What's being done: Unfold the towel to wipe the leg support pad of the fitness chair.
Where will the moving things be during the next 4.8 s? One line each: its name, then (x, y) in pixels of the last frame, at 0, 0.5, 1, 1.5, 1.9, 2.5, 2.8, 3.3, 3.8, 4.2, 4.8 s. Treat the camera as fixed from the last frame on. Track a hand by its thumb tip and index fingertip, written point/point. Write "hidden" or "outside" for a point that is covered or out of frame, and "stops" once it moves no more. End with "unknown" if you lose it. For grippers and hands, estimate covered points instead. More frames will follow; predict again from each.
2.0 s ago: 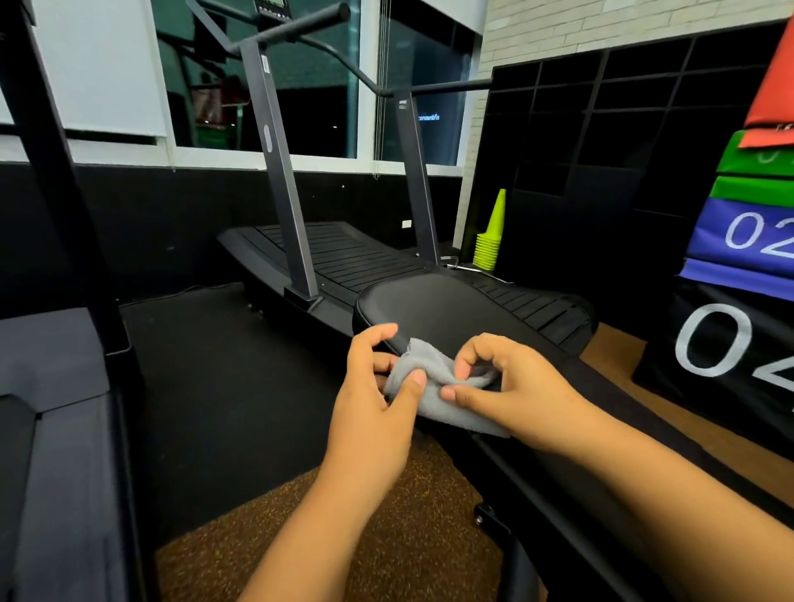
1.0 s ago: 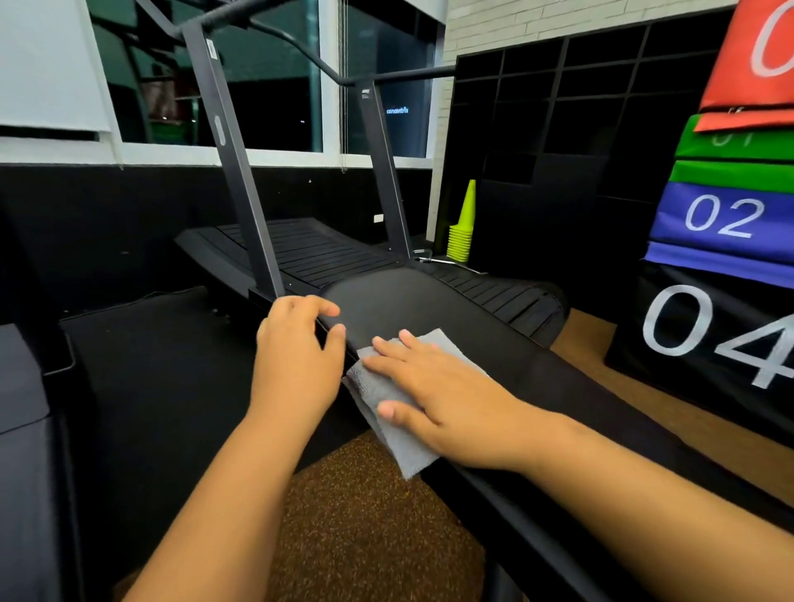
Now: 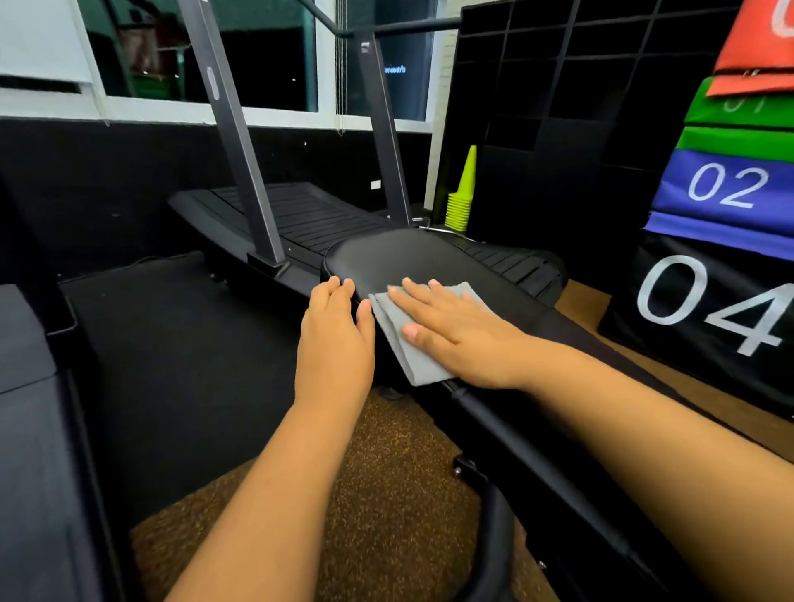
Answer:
gray cloth towel: (429, 331) (445, 335) (442, 333) (436, 318) (436, 330) (471, 325) (488, 289) (476, 286) (464, 288) (441, 314) (414, 290)
left hand: (364, 298)/(346, 277) (362, 292)/(336, 269) (358, 294)/(323, 295) stops
right hand: (407, 326)/(394, 287) (426, 330)/(413, 291) (423, 326)/(411, 288) (414, 313)/(405, 277) (411, 324)/(403, 287) (451, 320)/(442, 287) (481, 281)/(488, 265) (466, 275)/(468, 256) (446, 279)/(445, 256) (422, 305)/(411, 274) (392, 282)/(386, 255)

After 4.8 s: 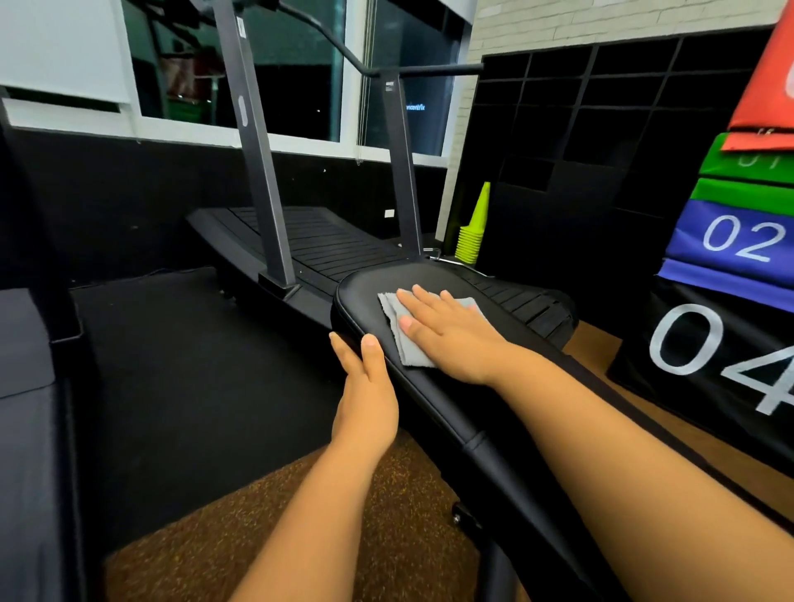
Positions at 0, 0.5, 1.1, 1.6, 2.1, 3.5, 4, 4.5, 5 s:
gray cloth towel: (427, 328) (424, 372) (423, 387) (360, 295) (376, 288) (549, 379) (596, 416) (625, 434) outside
left hand: (369, 334)/(334, 326) (327, 368)/(331, 357) (375, 431)/(382, 411) (358, 345)/(358, 349) (368, 322)/(339, 324) (428, 365)/(398, 335) (501, 432)/(501, 427) (498, 435)/(498, 424) (491, 439)/(489, 424)
right hand: (405, 319)/(400, 290) (378, 387)/(379, 314) (393, 402)/(371, 334) (329, 281)/(323, 280) (357, 274)/(346, 267) (535, 366)/(536, 342) (583, 406)/(579, 375) (614, 425)/(612, 393) outside/(596, 489)

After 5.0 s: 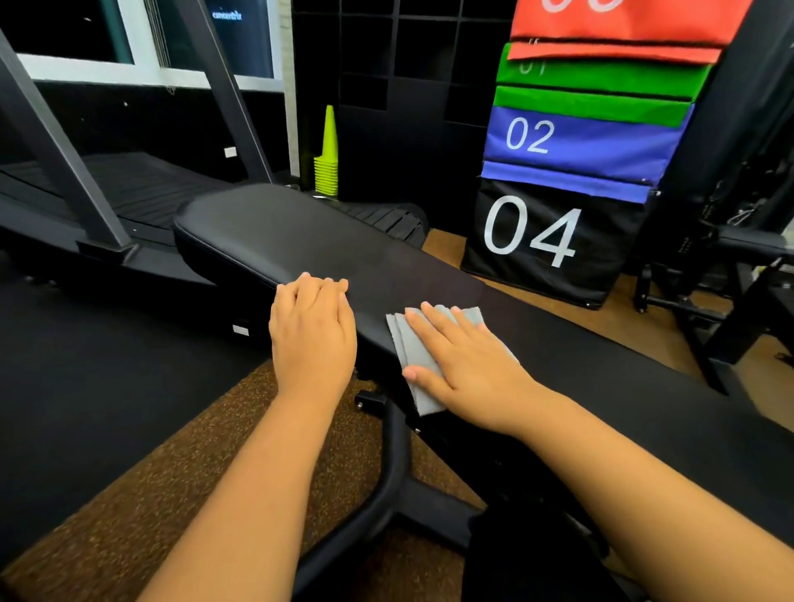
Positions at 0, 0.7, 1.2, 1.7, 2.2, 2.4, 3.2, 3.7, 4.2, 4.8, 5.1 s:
gray cloth towel: (439, 356) (423, 349) (478, 380) (530, 421) (555, 426) (569, 390) (542, 377) (530, 312) (525, 312) (542, 321) (597, 352)
left hand: (333, 296)/(335, 291) (334, 300)/(330, 295) (331, 299)/(326, 295) (336, 300)/(328, 293) (338, 299)/(330, 295) (366, 303)/(366, 290) (467, 301)/(460, 306) (461, 304)/(464, 294) stops
right hand: (406, 365)/(408, 308) (381, 368)/(389, 298) (432, 406)/(445, 335) (480, 448)/(499, 373) (530, 422)/(525, 368) (547, 380)/(544, 346) (521, 375)/(507, 333) (508, 299)/(507, 289) (524, 290)/(523, 303) (522, 307)/(519, 292) (585, 344)/(578, 321)

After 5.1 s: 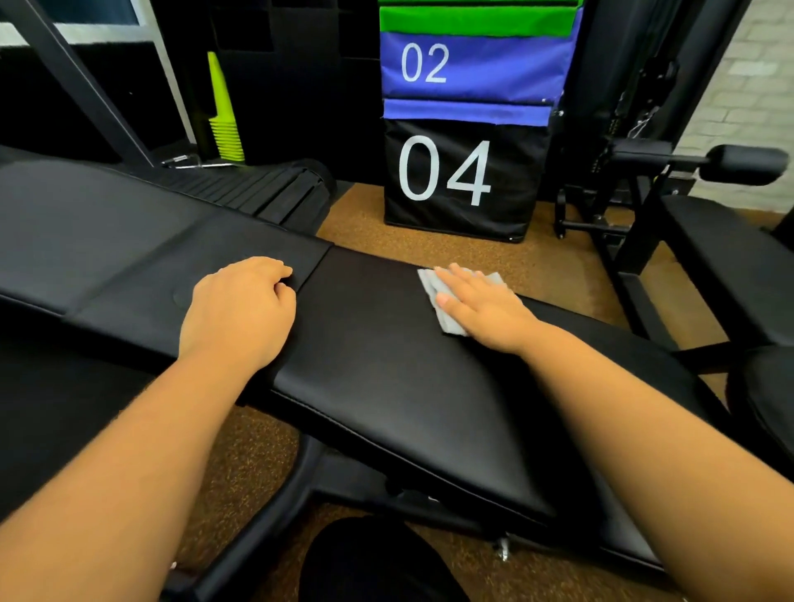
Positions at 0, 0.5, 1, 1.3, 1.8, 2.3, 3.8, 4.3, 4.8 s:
gray cloth towel: (457, 300) (447, 338) (486, 370) (523, 346) (514, 411) (528, 430) (719, 478) (682, 415) (674, 407)
left hand: (275, 280)/(287, 266) (279, 284)/(290, 272) (306, 288)/(301, 274) (389, 322)/(382, 324) (369, 316)/(361, 333) (442, 329)/(425, 343) (627, 402)/(623, 398) stops
right hand: (440, 295)/(439, 269) (419, 337)/(415, 301) (451, 364)/(451, 322) (499, 339)/(497, 310) (494, 414)/(477, 357) (491, 429)/(486, 370) (700, 467)/(688, 416) (655, 401)/(656, 367) (648, 389)/(650, 358)

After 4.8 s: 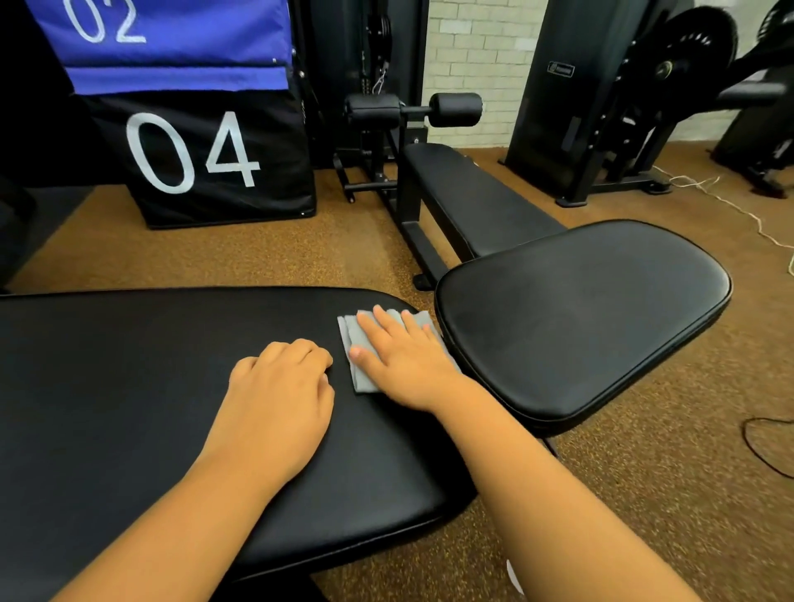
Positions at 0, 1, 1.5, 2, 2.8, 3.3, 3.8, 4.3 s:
gray cloth towel: (387, 351) (519, 295) (651, 264) (527, 318) (501, 293) (602, 256) (606, 246) (505, 283)
left hand: (319, 375)/(326, 369) (423, 334)/(412, 327) (497, 340)/(458, 307) (439, 326)/(439, 306) (441, 328)/(439, 308) (463, 333)/(443, 307) stops
right hand: (356, 345)/(363, 311) (517, 280)/(498, 257) (602, 264)/(605, 236) (492, 327)/(472, 296) (467, 301)/(456, 273) (555, 254)/(559, 227) (561, 243)/(563, 222) (471, 292)/(460, 265)

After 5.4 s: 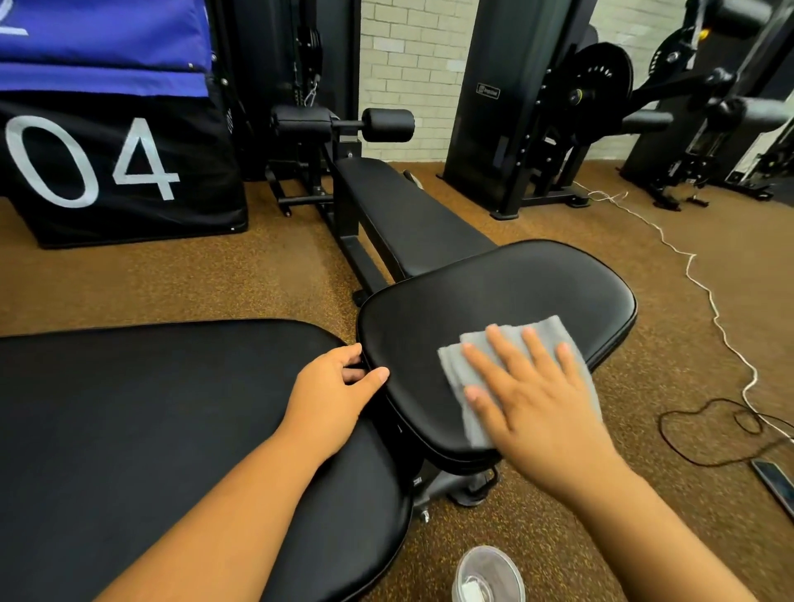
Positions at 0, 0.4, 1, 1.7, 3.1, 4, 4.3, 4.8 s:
gray cloth towel: (516, 379) (539, 358) (564, 267) (420, 293) (520, 342) (612, 509) (540, 577) (505, 585)
left hand: (383, 368)/(359, 336) (384, 368)/(360, 335) (383, 368)/(359, 335) (384, 368)/(360, 335) (388, 360)/(367, 329) (592, 502)/(585, 486) (521, 570)/(516, 541) (478, 584)/(483, 572)
right hand: (475, 387)/(474, 355) (490, 356)/(498, 327) (523, 254)/(541, 246) (379, 291)/(382, 283) (481, 333)/(472, 308) (635, 511)/(634, 488) (563, 578)/(565, 559) (527, 592)/(532, 575)

